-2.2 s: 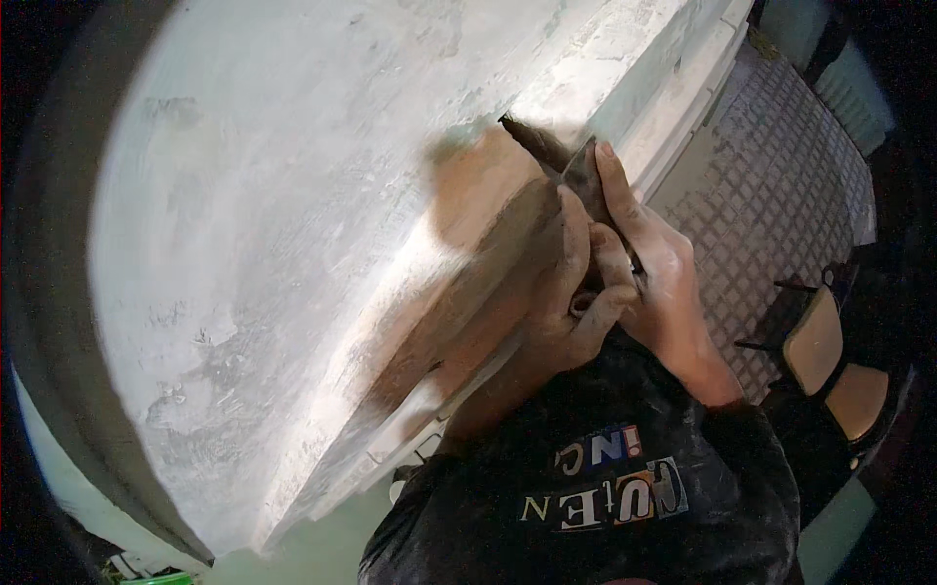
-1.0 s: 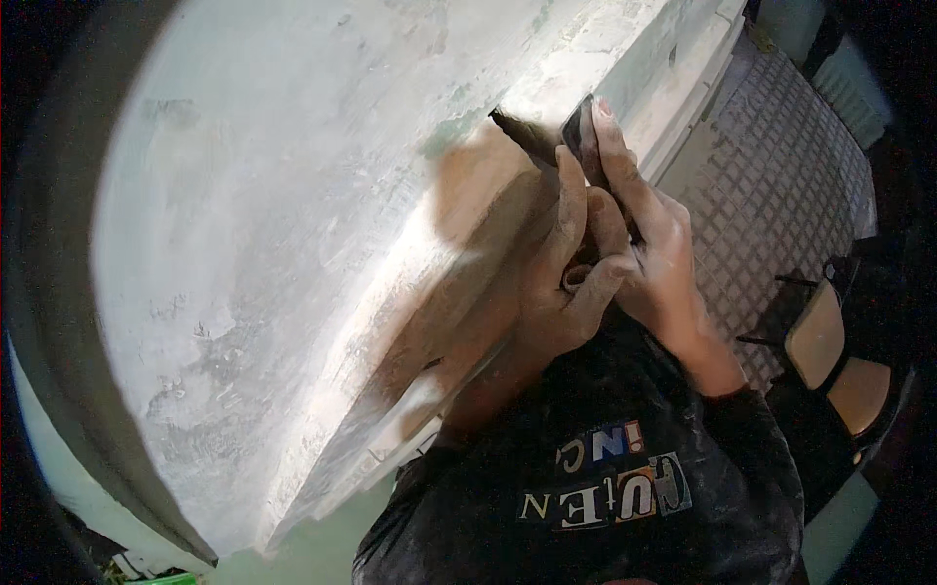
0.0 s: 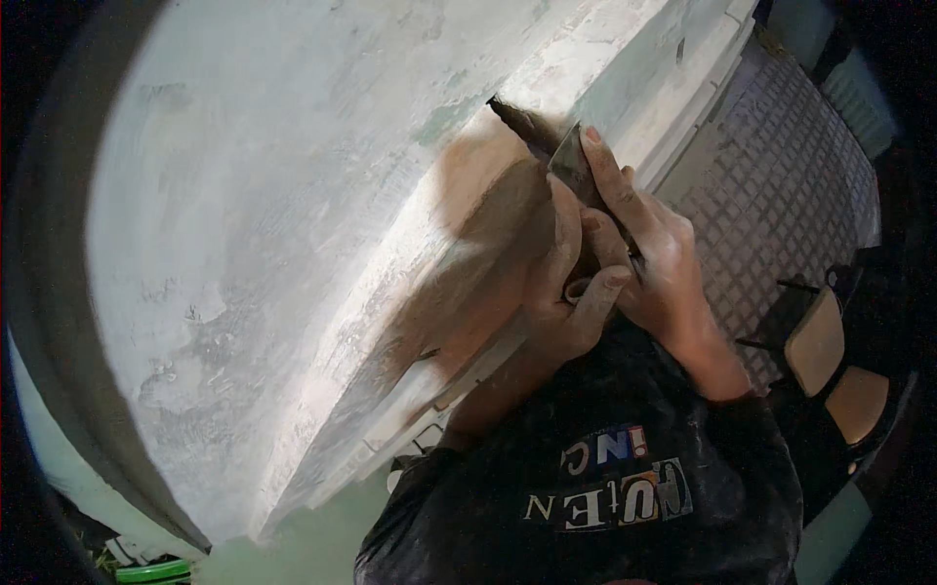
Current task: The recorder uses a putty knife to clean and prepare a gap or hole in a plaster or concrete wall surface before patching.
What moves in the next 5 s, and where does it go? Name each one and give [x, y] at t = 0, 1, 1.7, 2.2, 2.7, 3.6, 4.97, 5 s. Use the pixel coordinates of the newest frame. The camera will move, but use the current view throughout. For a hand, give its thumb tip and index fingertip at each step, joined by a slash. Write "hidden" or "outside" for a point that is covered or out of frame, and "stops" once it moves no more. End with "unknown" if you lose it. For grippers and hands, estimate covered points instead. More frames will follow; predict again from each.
rolled piece of sandpaper: [578, 288] [572, 284] [569, 285] [568, 289] [567, 287] [564, 286] [556, 275] [555, 277]
left hand: [622, 264]/[563, 172] [625, 262]/[576, 171] [614, 270]/[571, 184] [611, 267]/[569, 189] [614, 272]/[578, 190] [614, 273]/[580, 186] [589, 217]/[583, 188] [589, 218]/[584, 189]
right hand: [586, 214]/[586, 134] [584, 215]/[580, 132] [572, 222]/[577, 133] [580, 219]/[578, 138] [573, 219]/[584, 126] [568, 223]/[582, 128] [594, 229]/[603, 156] [595, 231]/[603, 157]

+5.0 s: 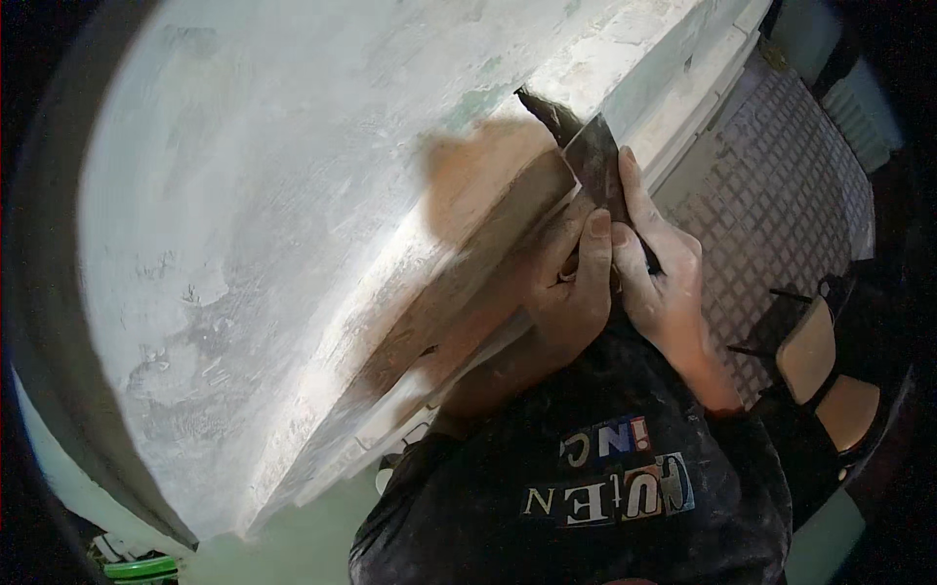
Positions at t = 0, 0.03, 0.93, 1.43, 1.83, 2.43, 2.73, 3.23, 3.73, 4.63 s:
left hand: [605, 216]/[599, 187] [604, 217]/[599, 189] [598, 218]/[602, 197] [596, 212]/[606, 209] [598, 207]/[604, 199] [586, 209]/[597, 207] [587, 215]/[606, 221] [589, 211]/[601, 208] [585, 217]/[602, 215] [595, 211]/[604, 198]

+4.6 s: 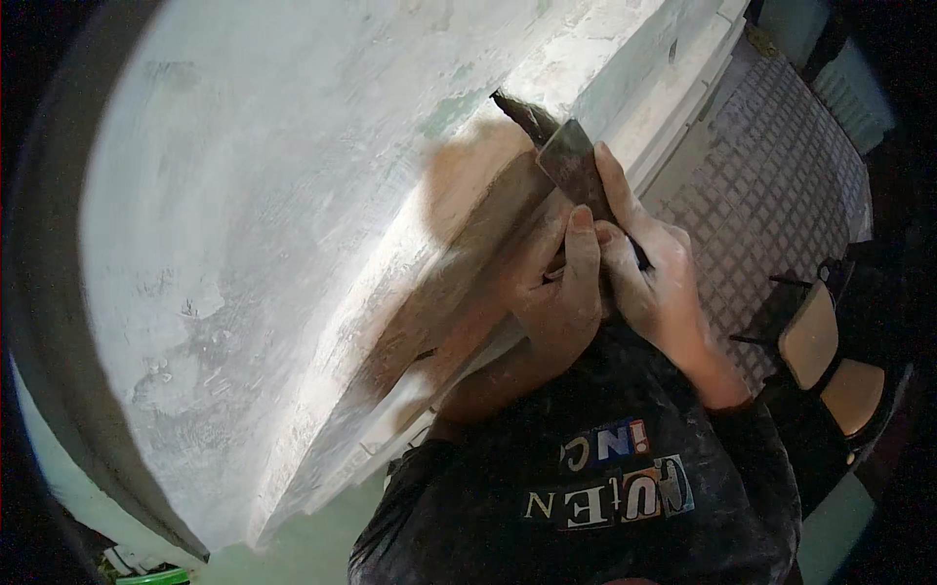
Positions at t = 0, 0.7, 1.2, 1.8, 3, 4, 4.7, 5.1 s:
putty knife with black and yellow handle: [593, 202] [591, 183] [592, 195] [588, 185] [600, 181] [604, 177] [600, 193] [603, 193]
rolled piece of sandpaper: [555, 271] [551, 261] [550, 265] [549, 258] [561, 252] [561, 253] [561, 259] [563, 261]
left hand: [580, 211]/[590, 197] [577, 204]/[589, 196] [578, 207]/[584, 189] [574, 198]/[583, 176] [587, 195]/[592, 174] [581, 193]/[592, 174] [583, 206]/[587, 186] [581, 208]/[585, 188]
right hand: [593, 230]/[594, 149] [592, 216]/[593, 133] [591, 223]/[591, 143] [587, 214]/[590, 133] [599, 213]/[598, 127] [601, 200]/[604, 118] [601, 221]/[600, 143] [603, 219]/[602, 146]

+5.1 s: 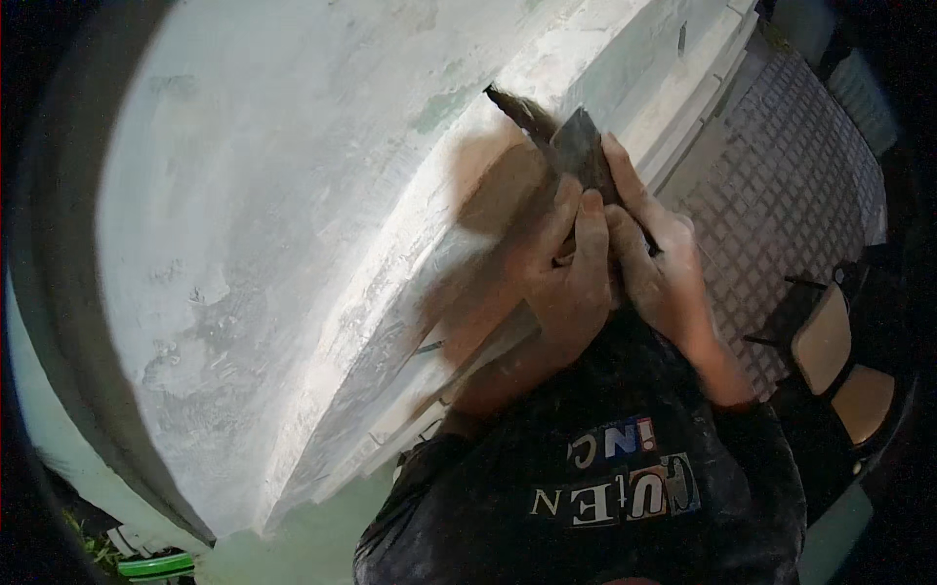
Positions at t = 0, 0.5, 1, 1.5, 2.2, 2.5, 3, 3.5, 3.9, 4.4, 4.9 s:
putty knife with black and yellow handle: [603, 187] [599, 193] [599, 185] [598, 191] [602, 166] [603, 166] stops
rolled piece of sandpaper: [564, 254] [560, 256] [559, 253] [560, 254] [562, 233] [563, 235] [569, 237] stops
left hand: [580, 202]/[586, 183] [584, 198]/[583, 178] [584, 199]/[582, 174] [580, 200]/[581, 181] [583, 184]/[583, 161] [586, 179]/[575, 143] [582, 185]/[576, 144] [582, 178]/[571, 134] [581, 189]/[582, 149] [583, 185]/[580, 147] [588, 185]/[588, 151]
right hand: [604, 213]/[601, 141] [600, 215]/[596, 142] [600, 209]/[598, 135] [600, 217]/[594, 145] [600, 196]/[602, 118] stops

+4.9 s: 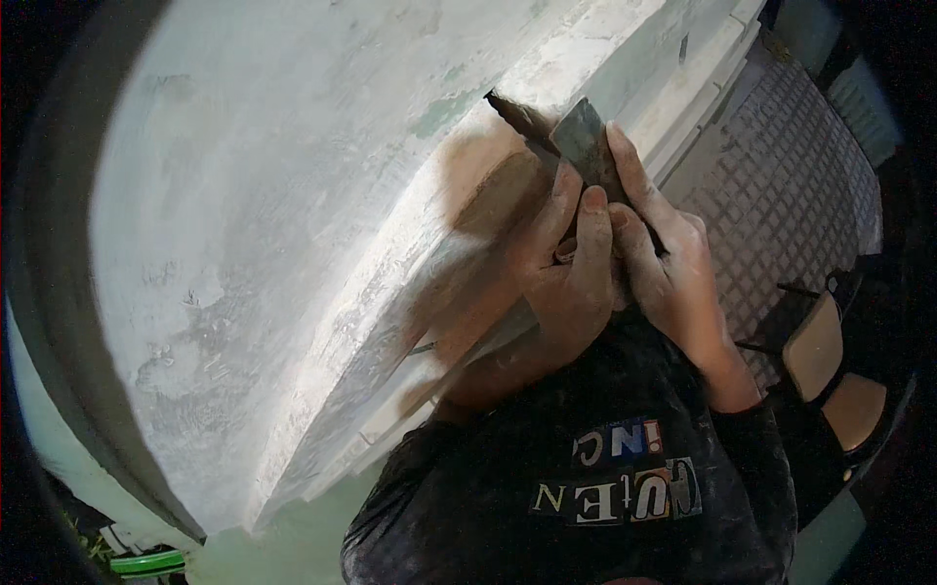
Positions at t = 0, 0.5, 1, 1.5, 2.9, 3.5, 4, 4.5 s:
putty knife with black and yellow handle: [606, 183] [610, 182] [609, 180] [607, 185] [614, 207] [641, 196] [628, 116] [633, 140]
rolled piece of sandpaper: [565, 250] [573, 250] [571, 242] [569, 246] [561, 248] [595, 237] [569, 161] [598, 200]
left hand: [588, 194]/[589, 159] [591, 199]/[588, 155] [583, 192]/[583, 155] [589, 195]/[577, 145] [589, 203]/[586, 189] [619, 205]/[611, 168] [600, 142]/[573, 93] [630, 174]/[606, 90]
right hand: [604, 209]/[606, 126] [615, 212]/[614, 125] [612, 209]/[609, 126] [606, 211]/[606, 126] [622, 261]/[644, 186] [647, 240]/[658, 185] [633, 154]/[637, 114] [644, 168]/[636, 122]

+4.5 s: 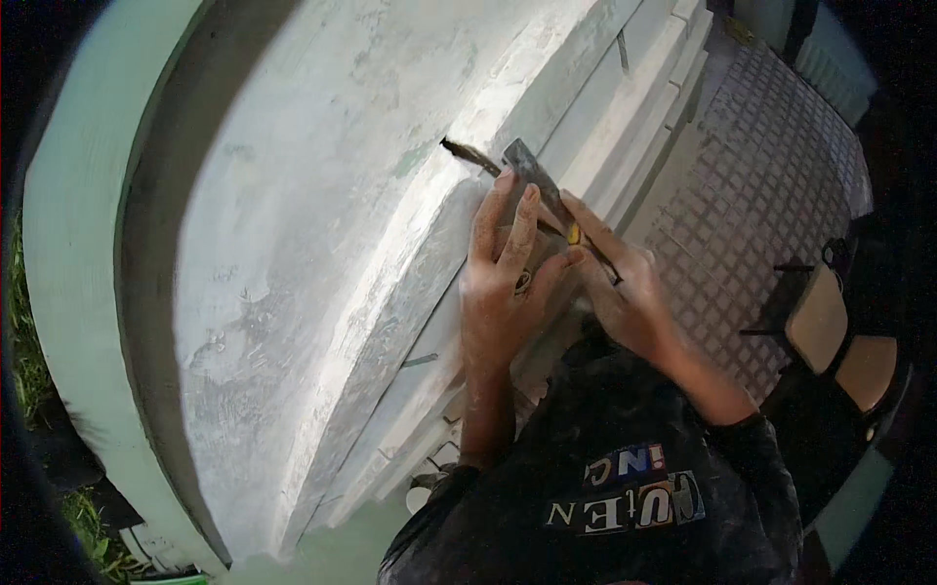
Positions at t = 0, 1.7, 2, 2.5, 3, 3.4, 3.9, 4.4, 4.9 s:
putty knife with black and yellow handle: [561, 214] [564, 215] [564, 212] [560, 223] [577, 214] [571, 227] [569, 224] [574, 221] [580, 224]
rolled piece of sandpaper: [523, 281] hidden [430, 381] [339, 367] [432, 360] hidden hidden hidden hidden
left hand: [559, 245]/[524, 176] [568, 275]/[546, 235] [449, 379]/[403, 360] [353, 310]/[243, 371] [455, 319]/[402, 305] [542, 294]/[548, 282] [540, 297]/[544, 264] stops
right hand: [569, 242]/[566, 191] [570, 250]/[571, 199] [571, 250]/[575, 200] [562, 250]/[569, 199] [575, 250]/[581, 193] [570, 247]/[578, 194] [574, 257]/[580, 206] [577, 261]/[580, 208] [576, 265]/[581, 214]

